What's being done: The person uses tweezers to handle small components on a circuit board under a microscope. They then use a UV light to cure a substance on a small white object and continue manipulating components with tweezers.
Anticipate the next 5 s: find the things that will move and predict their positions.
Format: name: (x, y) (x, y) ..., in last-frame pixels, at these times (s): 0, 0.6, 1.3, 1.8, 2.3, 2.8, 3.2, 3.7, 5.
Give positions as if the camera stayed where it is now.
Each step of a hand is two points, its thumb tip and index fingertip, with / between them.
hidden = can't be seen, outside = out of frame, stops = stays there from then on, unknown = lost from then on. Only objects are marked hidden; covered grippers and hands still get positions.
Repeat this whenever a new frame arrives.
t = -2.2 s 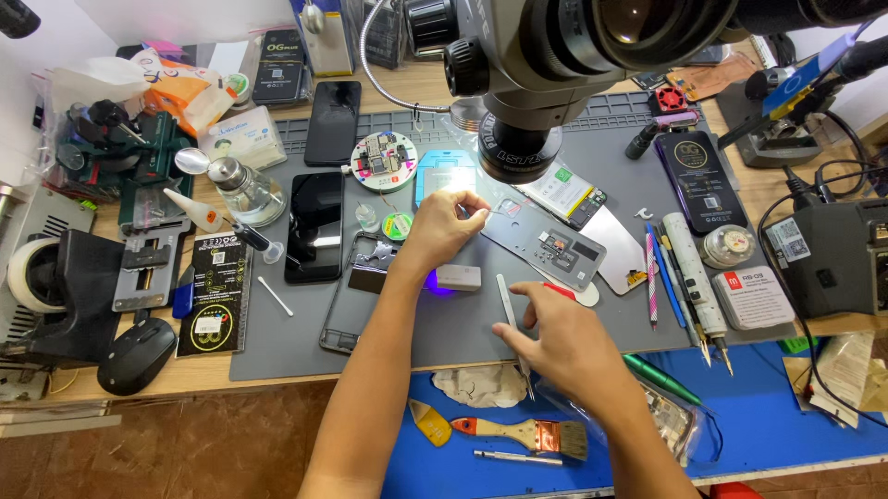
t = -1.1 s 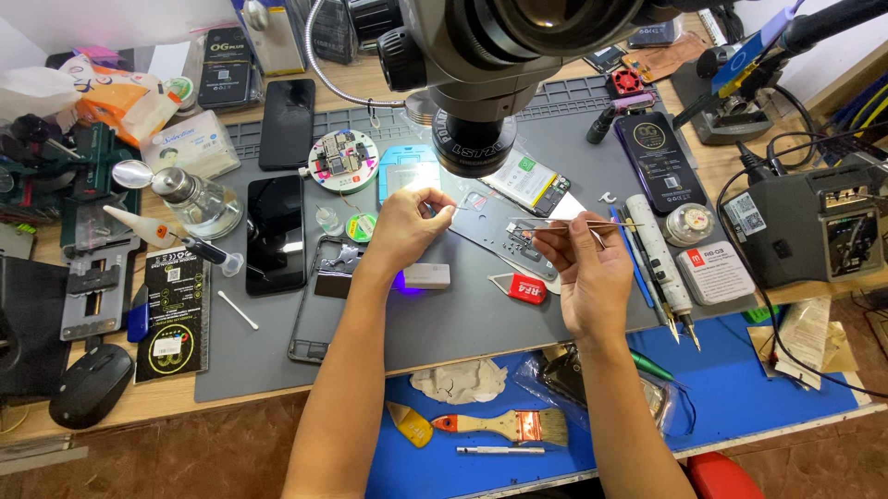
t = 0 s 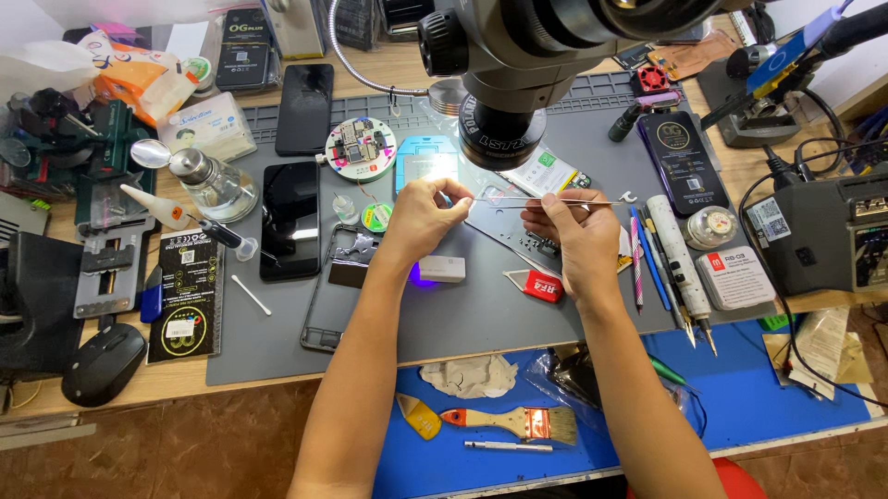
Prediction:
right hand: (548, 195)/(561, 195) (556, 194)/(556, 190) (548, 204)/(545, 197) stops

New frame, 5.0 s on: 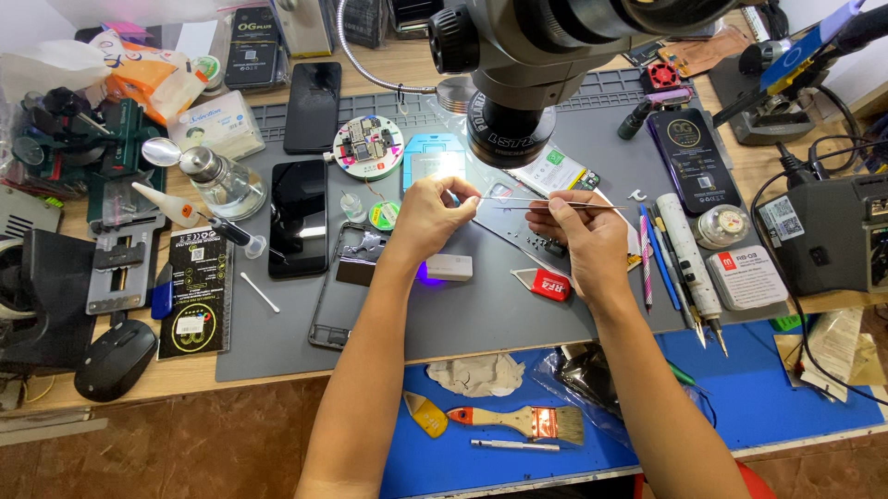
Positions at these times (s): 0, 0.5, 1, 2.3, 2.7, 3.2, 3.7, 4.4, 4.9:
metal tweezers: (549, 204) (550, 204) (550, 203) (563, 204) (564, 204) (585, 202) (571, 281) (502, 322) (495, 336)
tiny thin dark component: (483, 197) (483, 197) (483, 197) (485, 197) (484, 197) (484, 195) (481, 193) (414, 267) (416, 273)
left hand: (477, 205)/(477, 199) (476, 204)/(477, 198) (478, 204)/(478, 199) (477, 203)/(478, 197) (477, 204)/(477, 197) (475, 202)/(476, 197) (473, 200)/(473, 193) (399, 276)/(401, 272) (402, 282)/(402, 280)
right hand: (555, 201)/(551, 196) (555, 201)/(550, 196) (555, 201)/(551, 197) (562, 200)/(559, 196) (563, 200)/(560, 195) (580, 197)/(577, 192) (573, 256)/(559, 247) (502, 320)/(501, 299) (501, 325)/(501, 303)

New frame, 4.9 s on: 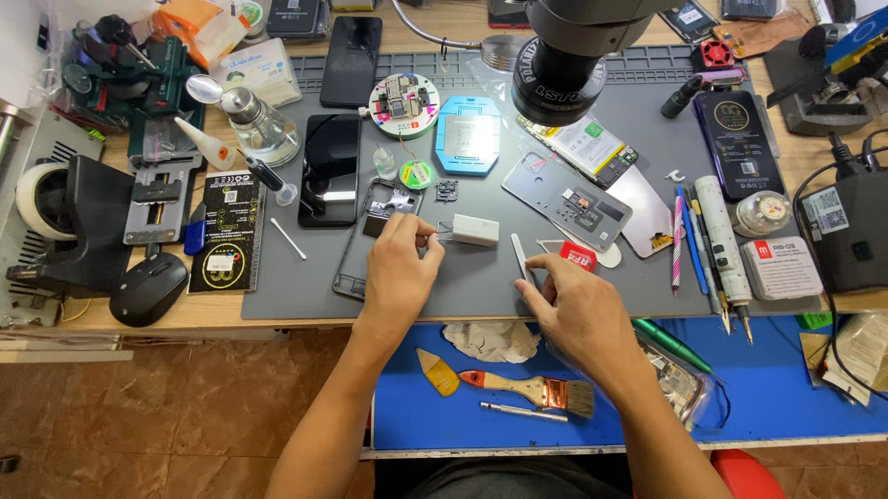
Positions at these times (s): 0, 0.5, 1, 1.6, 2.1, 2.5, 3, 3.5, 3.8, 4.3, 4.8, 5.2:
metal tweezers: (529, 284) (529, 300) (529, 300) (529, 300) (529, 300) (529, 300) (529, 300) (529, 300) (529, 300) (539, 280) (441, 233) (459, 216)
tiny thin dark component: (444, 231) (432, 228) (437, 228) (446, 230) (468, 233) (483, 252) (502, 247) (501, 241) (497, 243) (463, 219) (480, 244) (494, 266)
left hand: (430, 240)/(430, 237) (417, 235)/(420, 233) (421, 234)/(425, 231) (434, 238)/(437, 226) (460, 228)/(468, 225) (477, 256)/(484, 264) (475, 246)/(498, 249) (492, 253)/(494, 237) (493, 251)/(491, 240) (454, 229)/(453, 221) (280, 191)/(275, 188) (283, 175)/(277, 174)
right hand: (526, 289)/(527, 268) (496, 253)/(492, 230) (463, 239)/(456, 218) (462, 231)/(462, 231) (471, 237)/(474, 232) (496, 249)/(483, 239) (510, 245)/(505, 241) (510, 236)/(509, 234) (505, 239)/(505, 234) (535, 295)/(537, 272) (459, 243)/(481, 214) (485, 213)/(507, 205)

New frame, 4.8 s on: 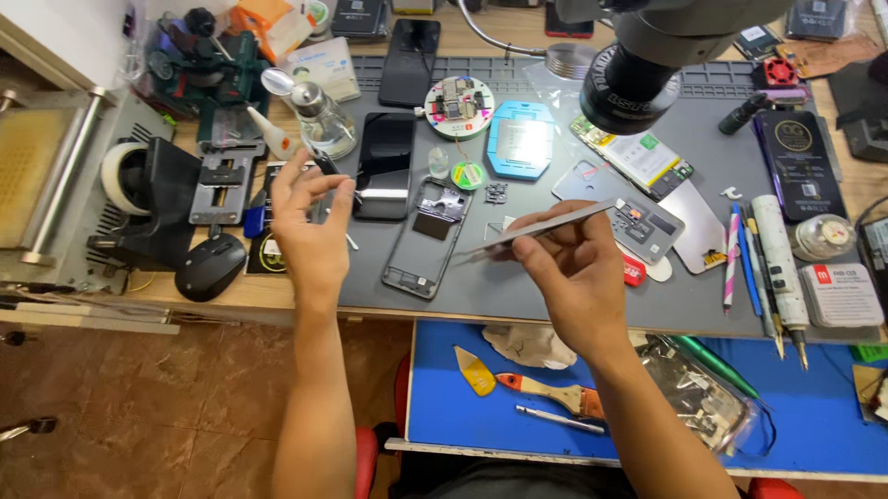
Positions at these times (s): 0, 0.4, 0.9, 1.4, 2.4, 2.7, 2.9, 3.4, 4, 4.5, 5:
metal tweezers: (536, 229) (540, 215) (723, 232) (694, 244) (674, 245) (674, 245) (673, 246) (673, 245) (673, 246) (678, 251) (668, 250)
tiny thin dark component: (537, 247) (550, 268) (568, 297) (593, 286) (586, 287) (585, 287) (584, 288) (585, 288) (586, 288) (561, 270) hidden
black syringe with needle: (326, 168) (318, 170) (542, 256) (561, 258) (563, 259) (562, 259) (563, 259) (563, 259) (565, 259) (531, 239) (304, 149)
left hand: (348, 182)/(343, 178) (344, 167)/(340, 166) (552, 294)/(550, 284) (581, 288)/(578, 280) (577, 292)/(575, 286) (577, 291)/(575, 285) (576, 292)/(574, 285) (577, 291)/(575, 285) (577, 292)/(575, 287) (548, 274)/(545, 262) (338, 160)/(333, 157)
right hand: (525, 243)/(546, 216) (547, 217)/(567, 210) (692, 235)/(700, 225) (672, 246)/(664, 236) (645, 251)/(642, 238) (640, 251)/(638, 239) (640, 251)/(637, 240) (642, 251)/(639, 238) (645, 251)/(640, 238) (652, 253)/(650, 240) (649, 253)/(650, 238)

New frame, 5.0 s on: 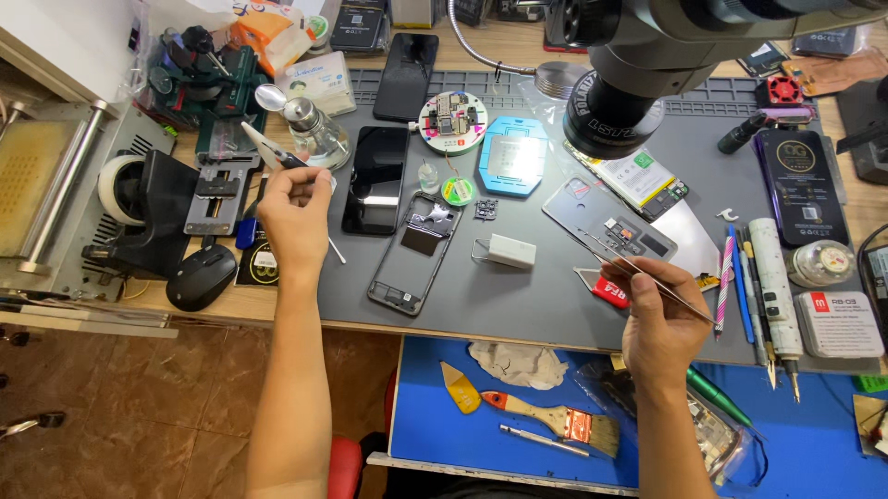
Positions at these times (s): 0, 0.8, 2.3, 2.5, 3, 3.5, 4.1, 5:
metal tweezers: (648, 279) (649, 276) (703, 228) (700, 224) (663, 184) (655, 174) (651, 172) (659, 171)
black syringe with needle: (293, 164) (317, 167) (325, 173) stops
left hand: (326, 175)/(321, 172) (345, 184)/(342, 179) (553, 196)/(548, 199) (551, 195)/(546, 199) (566, 179)/(569, 176) stops
right hand: (636, 277)/(638, 261) (640, 275)/(640, 260) (691, 219)/(691, 209) (688, 216)/(686, 205) (669, 178)/(679, 173) (641, 173)/(662, 162) (641, 166)/(637, 160) (645, 166)/(638, 159)

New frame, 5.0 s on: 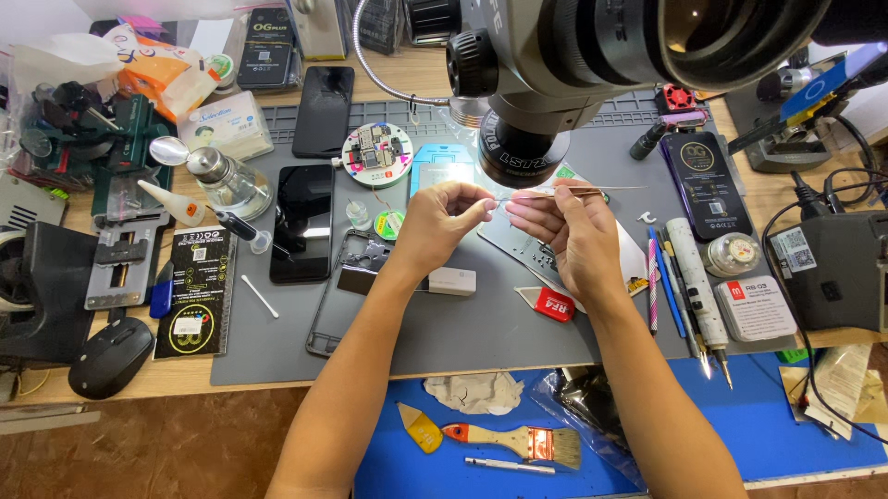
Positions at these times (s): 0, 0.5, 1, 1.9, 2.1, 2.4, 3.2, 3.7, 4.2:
metal tweezers: (576, 190) (574, 190) (574, 190) (569, 202) (561, 204) (563, 206) (572, 198) (570, 199) (549, 219)
silver gooseneck lamp: (468, 109) (468, 109) (468, 109) (468, 109) (468, 109) (468, 109) (462, 114) (429, 165) (465, 204)
left hand: (492, 206)/(494, 200) (493, 205)/(492, 201) (492, 205)/(492, 200) (495, 192)/(493, 186) (501, 194)/(498, 190) (502, 196)/(499, 192) (436, 104)/(432, 94) (421, 132)/(384, 129) (447, 170)/(432, 153)
right hand: (562, 186)/(556, 179) (561, 186)/(555, 179) (561, 187)/(557, 180) (532, 189)/(541, 171) (524, 192)/(537, 175) (526, 193)/(538, 179) (538, 184)/(550, 173) (536, 189)/(549, 179) (515, 203)/(525, 196)

